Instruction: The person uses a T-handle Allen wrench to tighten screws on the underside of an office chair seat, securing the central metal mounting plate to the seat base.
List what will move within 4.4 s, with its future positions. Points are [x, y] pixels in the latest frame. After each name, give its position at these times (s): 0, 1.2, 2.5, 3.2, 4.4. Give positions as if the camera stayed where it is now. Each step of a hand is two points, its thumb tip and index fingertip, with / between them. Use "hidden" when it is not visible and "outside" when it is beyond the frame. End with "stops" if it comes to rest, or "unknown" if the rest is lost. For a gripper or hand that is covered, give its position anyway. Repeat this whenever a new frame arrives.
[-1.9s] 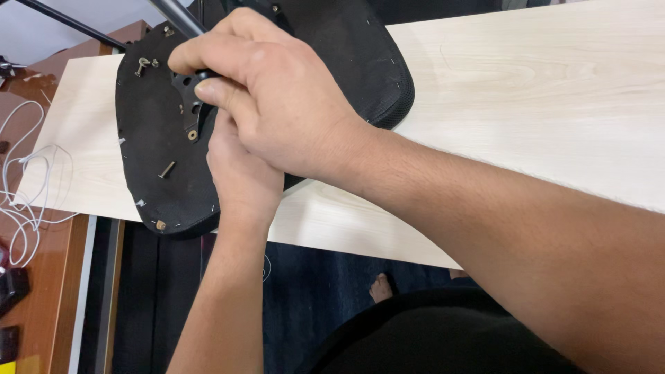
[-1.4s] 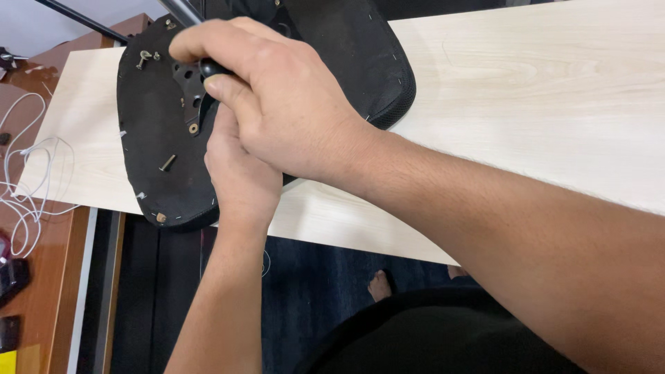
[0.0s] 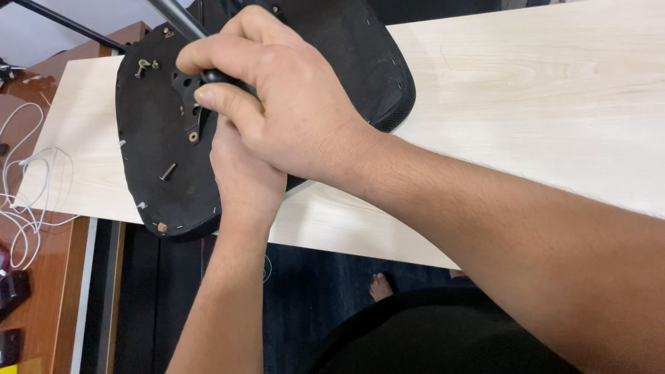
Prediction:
black-handled screwdriver: [220, 79] [214, 98] [243, 122] [235, 97] [231, 95]
left hand: [280, 105]/[264, 104] [270, 104]/[254, 101] [287, 122]/[263, 121] [287, 122]/[273, 123] [280, 116]/[275, 123]
right hand: [213, 94]/[193, 69] [201, 123]/[182, 77] [233, 139]/[223, 121] [246, 114]/[217, 81] [247, 108]/[206, 77]

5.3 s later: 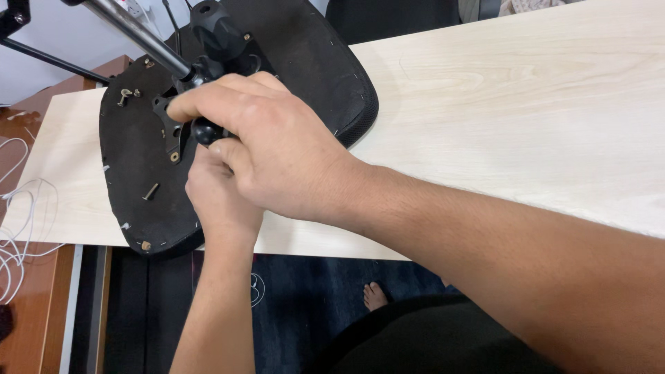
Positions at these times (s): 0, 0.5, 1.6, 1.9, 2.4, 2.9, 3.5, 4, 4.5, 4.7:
black-handled screwdriver: [209, 132] [216, 135] [207, 152] [213, 145] [212, 144] [220, 142] [201, 142] [193, 153] [196, 124] [200, 143]
right hand: [218, 148]/[180, 118] [212, 150]/[185, 127] [208, 164]/[177, 155] [208, 162]/[186, 147] [205, 155]/[183, 141] [216, 158]/[192, 139] [209, 150]/[167, 125] [202, 167]/[163, 135] [212, 142]/[174, 107] [203, 153]/[174, 136]

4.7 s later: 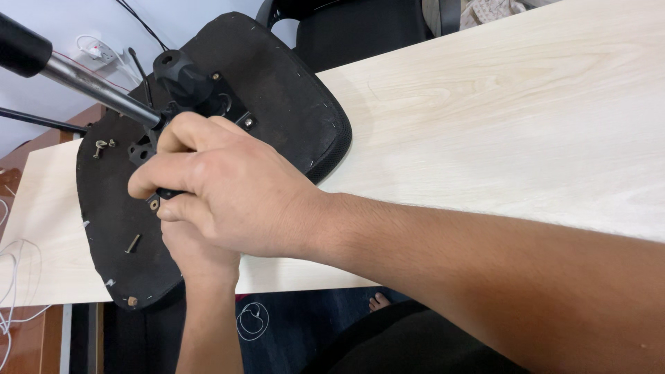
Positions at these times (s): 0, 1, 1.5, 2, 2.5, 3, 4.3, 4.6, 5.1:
black-handled screwdriver: [169, 193] [171, 177] [170, 188] [170, 183] [174, 170] [167, 176] [174, 178] [183, 176] [196, 176]
left hand: [225, 187]/[214, 190] [230, 175]/[218, 175] [226, 178]/[219, 183] [230, 178]/[222, 183] [222, 177]/[221, 183] [228, 182]/[217, 184] [232, 179]/[222, 181] [232, 175]/[205, 184] [238, 176]/[215, 176]
right hand: [169, 208]/[138, 195] [176, 189]/[143, 173] [176, 191]/[137, 185] [181, 186]/[128, 170] [195, 184]/[139, 136] [183, 197]/[145, 163] [194, 184]/[138, 164] [174, 196]/[154, 181] [192, 195]/[169, 180]

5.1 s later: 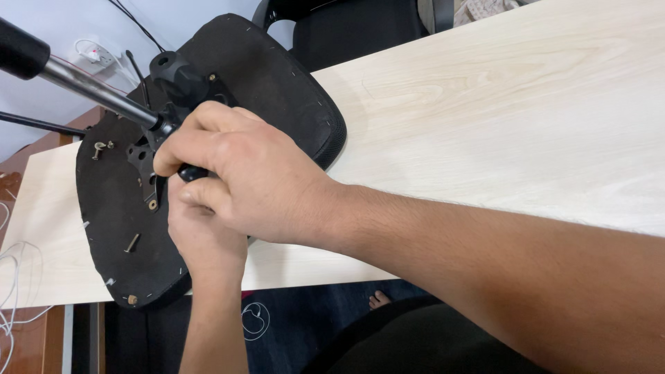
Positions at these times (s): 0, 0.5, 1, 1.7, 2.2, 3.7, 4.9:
black-handled screwdriver: [194, 172] [193, 173] [189, 167] [181, 145] [177, 157] [163, 162] [171, 168]
left hand: [236, 172]/[213, 172] [238, 171]/[221, 171] [248, 175]/[217, 177] [279, 233]/[252, 205] [222, 186]/[216, 164] [218, 158]/[217, 167] [230, 173]/[229, 184]
right hand: [191, 190]/[167, 175] [189, 185]/[167, 178] [185, 175]/[146, 162] [177, 152]/[139, 135] [167, 182]/[145, 149] [165, 169]/[131, 160] [166, 190]/[135, 158]

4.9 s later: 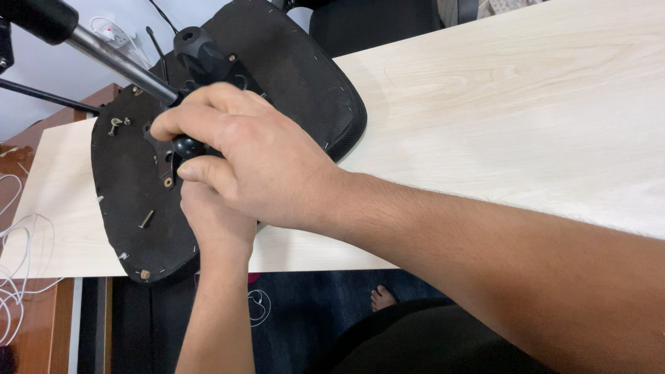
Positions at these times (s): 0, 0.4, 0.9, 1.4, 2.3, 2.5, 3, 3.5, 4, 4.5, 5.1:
black-handled screwdriver: [191, 146] [195, 145] [195, 145] [190, 151] [194, 144] [186, 138] [189, 135] [191, 134] [201, 145] [206, 148] [209, 151]
left hand: [247, 157]/[245, 167] [243, 147]/[234, 151] [248, 150]/[228, 147] [251, 150]/[232, 152] [244, 144]/[226, 142] [242, 147]/[237, 154] [240, 145]/[240, 155] [245, 145]/[241, 154] [247, 149]/[235, 156] [254, 152]/[233, 151] [263, 159]/[250, 162]
right hand: [187, 166]/[159, 133] [192, 163]/[162, 132] [195, 161]/[161, 133] [187, 169]/[162, 149] [186, 158]/[159, 135] [190, 152]/[151, 122] [197, 142]/[151, 113] [206, 147]/[174, 123] [193, 162]/[169, 134] [197, 167]/[176, 146] [211, 157]/[172, 139]

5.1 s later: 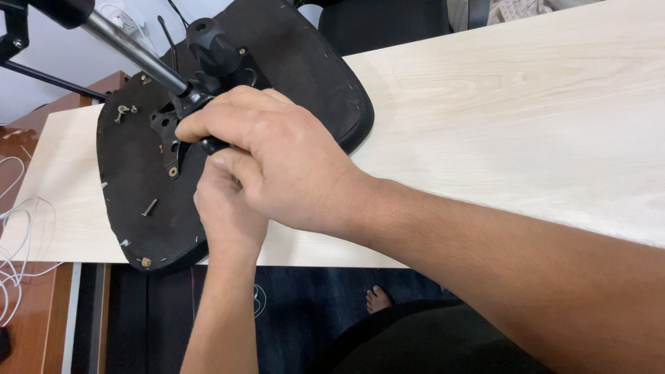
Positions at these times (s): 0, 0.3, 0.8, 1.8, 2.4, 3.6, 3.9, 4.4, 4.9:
black-handled screwdriver: [215, 145] [224, 148] [220, 125] [209, 110] [189, 127] [227, 107] [275, 110] [322, 124] [313, 138]
left hand: [267, 156]/[254, 158] [265, 147]/[238, 147] [260, 174]/[245, 164] [278, 209]/[253, 177] [251, 151]/[245, 146] [265, 176]/[270, 181] [270, 176]/[269, 168] [245, 169]/[244, 180] [193, 202]/[182, 201]
right hand: [218, 151]/[180, 131] [213, 166]/[198, 143] [216, 130]/[193, 119] [201, 128]/[172, 100] [193, 143]/[165, 115] [228, 117]/[189, 89] [282, 55]/[271, 44] [370, 86]/[377, 70] [357, 115]/[364, 110]

